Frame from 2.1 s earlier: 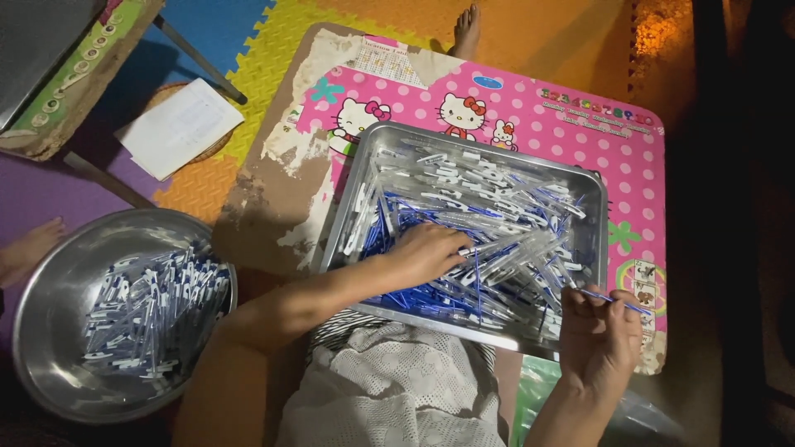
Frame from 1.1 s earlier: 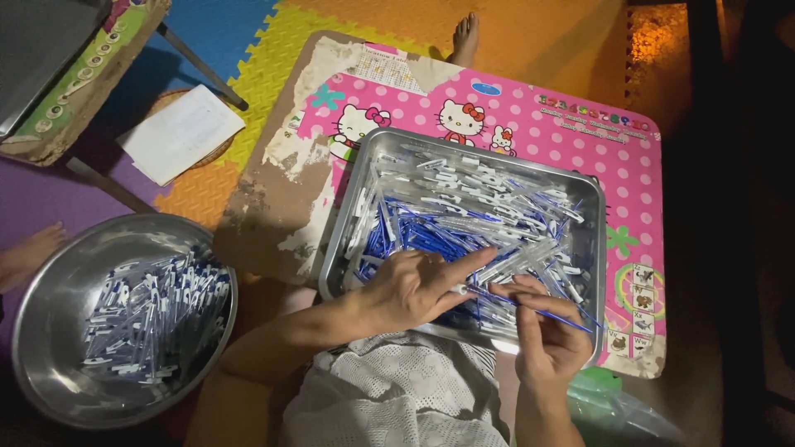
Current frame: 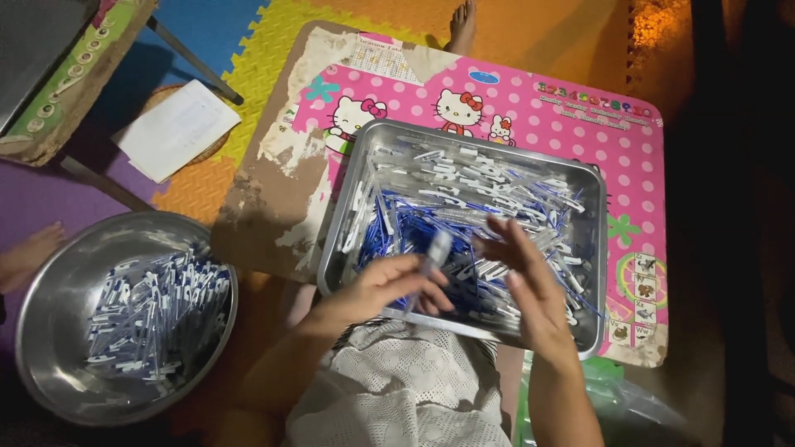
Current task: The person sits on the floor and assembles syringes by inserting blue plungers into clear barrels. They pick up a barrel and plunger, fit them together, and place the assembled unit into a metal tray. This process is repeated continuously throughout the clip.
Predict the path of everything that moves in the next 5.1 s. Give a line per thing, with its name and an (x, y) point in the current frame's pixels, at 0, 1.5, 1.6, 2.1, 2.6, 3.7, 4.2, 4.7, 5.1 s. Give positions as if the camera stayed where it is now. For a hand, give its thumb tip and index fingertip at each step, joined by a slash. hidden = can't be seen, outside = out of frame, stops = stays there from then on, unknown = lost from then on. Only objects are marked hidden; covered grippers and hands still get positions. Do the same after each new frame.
clear pen barrel with white clip: (430, 266) (367, 261) (370, 263) (421, 310) (431, 338) (449, 324) (455, 325) (459, 319) (462, 328)
blue pen plunger: hidden (409, 271) (430, 264) (495, 285) (509, 288) (504, 277) (508, 275) (502, 272) (504, 282)
left hand: (425, 280)/(443, 282) (363, 251)/(381, 248) (369, 253)/(387, 252) (420, 319)/(441, 321) (428, 334)/(458, 358) (440, 326)/(465, 354) (449, 338)/(493, 335) (450, 328)/(495, 330) (454, 335)/(498, 337)
right hand: (511, 275)/(503, 227) (417, 285)/(418, 279) (435, 276)/(435, 265) (502, 287)/(494, 273) (522, 290)/(509, 275) (501, 285)/(488, 283) (514, 285)/(501, 263) (511, 287)/(502, 257) (515, 284)/(499, 270)

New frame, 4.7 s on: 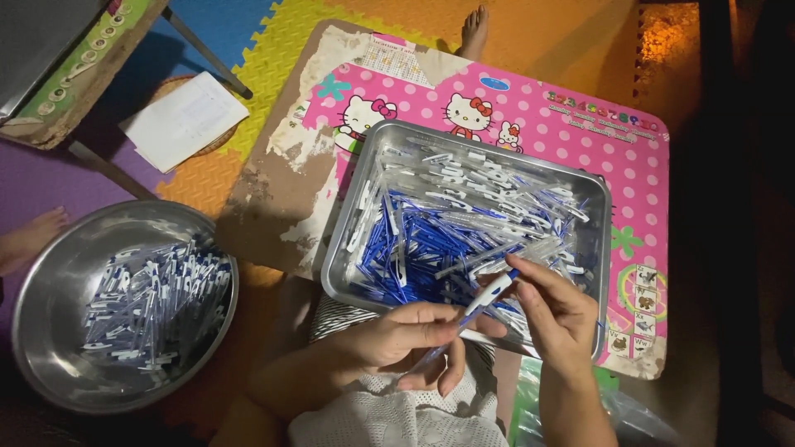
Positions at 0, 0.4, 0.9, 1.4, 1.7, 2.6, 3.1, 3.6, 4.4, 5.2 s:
clear pen barrel with white clip: (466, 320) (469, 329) (470, 324) (471, 325) (473, 322) (472, 316) (467, 309) (207, 197) hidden hidden
blue pen plunger: (511, 276) (513, 286) (517, 278) (516, 280) (519, 275) (513, 294) (502, 280) hidden hidden hidden
left hand: (457, 329)/(501, 333) (461, 337)/(504, 340) (461, 332)/(503, 338) (464, 331)/(504, 339) (465, 332)/(508, 337) (463, 328)/(481, 321) (459, 325)/(478, 329) (254, 213)/(243, 216) (263, 210)/(252, 202) (406, 251)/(416, 247)
right hand: (519, 291)/(511, 261) (523, 289)/(508, 273) (526, 283)/(510, 268) (526, 273)/(518, 266) (533, 277)/(524, 269) (523, 296)/(475, 304) (464, 320)/(459, 286) (535, 293)/(550, 254) (460, 297)/(464, 275) (513, 297)/(516, 289)

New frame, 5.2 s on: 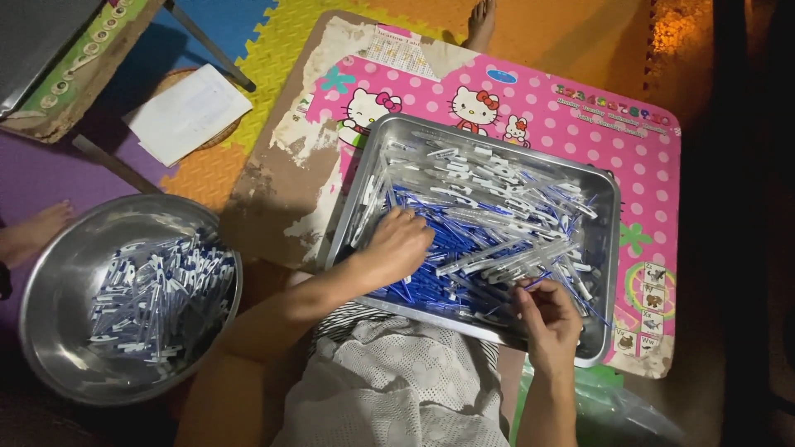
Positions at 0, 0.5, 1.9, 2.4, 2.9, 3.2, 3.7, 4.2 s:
clear pen barrel with white clip: hidden hidden hidden hidden hidden (452, 252) (459, 272) (457, 302)
thin blue ink refill: (537, 284) (539, 288) (529, 300) (569, 280) (583, 290) (561, 312) (562, 301) (502, 279)
left hand: (412, 247)/(422, 244) (427, 257)/(425, 258) (482, 290)/(485, 280) (408, 210)/(423, 194) (413, 243)/(430, 243) (451, 250)/(458, 240) (447, 274)/(458, 259) (447, 308)/(464, 301)
right hand: (521, 296)/(525, 288) (524, 299)/(528, 291) (524, 301)/(523, 297) (568, 285)/(569, 279) (584, 294)/(579, 283) (557, 313)/(549, 304) (548, 301)/(534, 290) (496, 288)/(531, 239)

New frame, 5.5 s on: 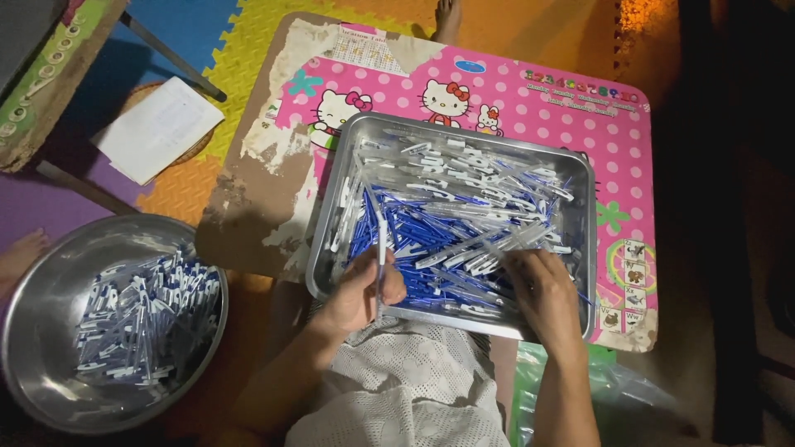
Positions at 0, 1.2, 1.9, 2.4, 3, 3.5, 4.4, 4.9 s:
clear pen barrel with white clip: (380, 263) (381, 276) (419, 304) (432, 319) (446, 305) (463, 298) (479, 281) (466, 292)
blue pen plunger: hidden (440, 246) (488, 258) (487, 270) (496, 247) (513, 252) (511, 268) (511, 275)
left hand: (377, 263)/(394, 262) (377, 276)/(392, 271) (414, 302)/(434, 303) (427, 316)/(454, 320) (440, 301)/(468, 305) (456, 313)/(493, 297) (463, 312)/(479, 296) (436, 311)/(450, 302)
right hand: (506, 268)/(507, 263) (447, 269)/(441, 232) (499, 259)/(502, 230) (497, 273)/(499, 251) (491, 257)/(489, 239) (523, 257)/(510, 232) (465, 295)/(493, 229) (507, 296)/(468, 274)

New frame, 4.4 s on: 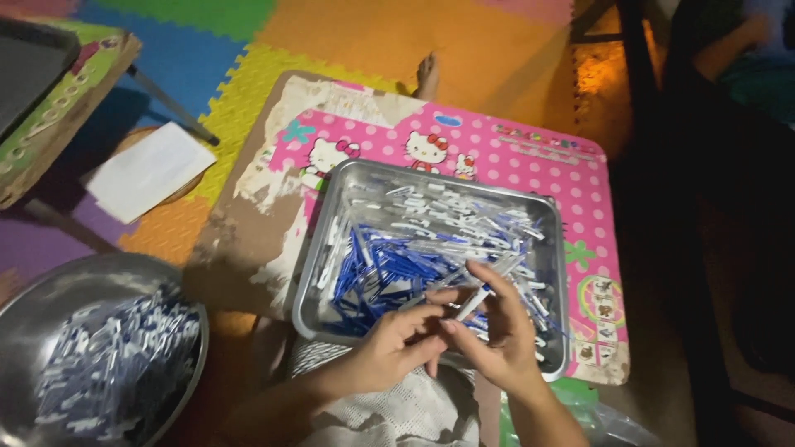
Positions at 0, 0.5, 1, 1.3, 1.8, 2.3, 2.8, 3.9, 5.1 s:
clear pen barrel with white clip: (462, 313) (450, 325) (458, 350) (470, 357) (452, 364) (469, 357) (122, 245) hidden hidden
blue pen plunger: (491, 300) (491, 308) (501, 336) (511, 343) (513, 346) (516, 349) hidden hidden hidden
left hand: (448, 343)/(463, 328) (423, 345)/(436, 337) (429, 366)/(439, 373) (440, 374)/(451, 375) (420, 369)/(433, 358) (439, 373)/(445, 373) (146, 271)/(153, 263) (337, 254)/(344, 260) (405, 288)/(405, 286)
right hand: (449, 325)/(473, 264) (487, 325)/(451, 306) (489, 343)/(460, 343) (457, 360)/(459, 345) (496, 349)/(448, 358) (462, 360)/(457, 351) (509, 327)/(514, 293) (480, 335)/(471, 317) (466, 314)/(460, 301)

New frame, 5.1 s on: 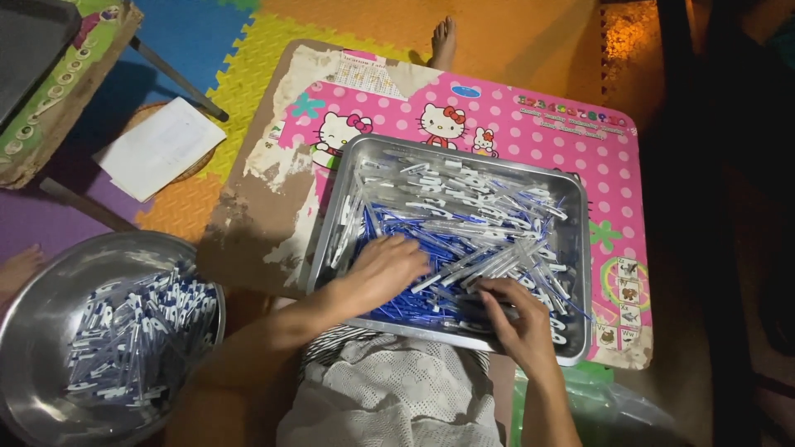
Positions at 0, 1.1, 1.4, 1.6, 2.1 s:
thin blue ink refill: hidden hidden (480, 310) (516, 310) (580, 309)
left hand: (421, 271)/(421, 268) (431, 255)/(431, 254) (453, 316)/(460, 305) (431, 307)/(437, 298) (385, 233)/(401, 233)
right hand: (485, 300)/(479, 286) (499, 304)/(495, 294) (475, 317)/(479, 291) (531, 310)/(521, 311) (585, 307)/(576, 304)

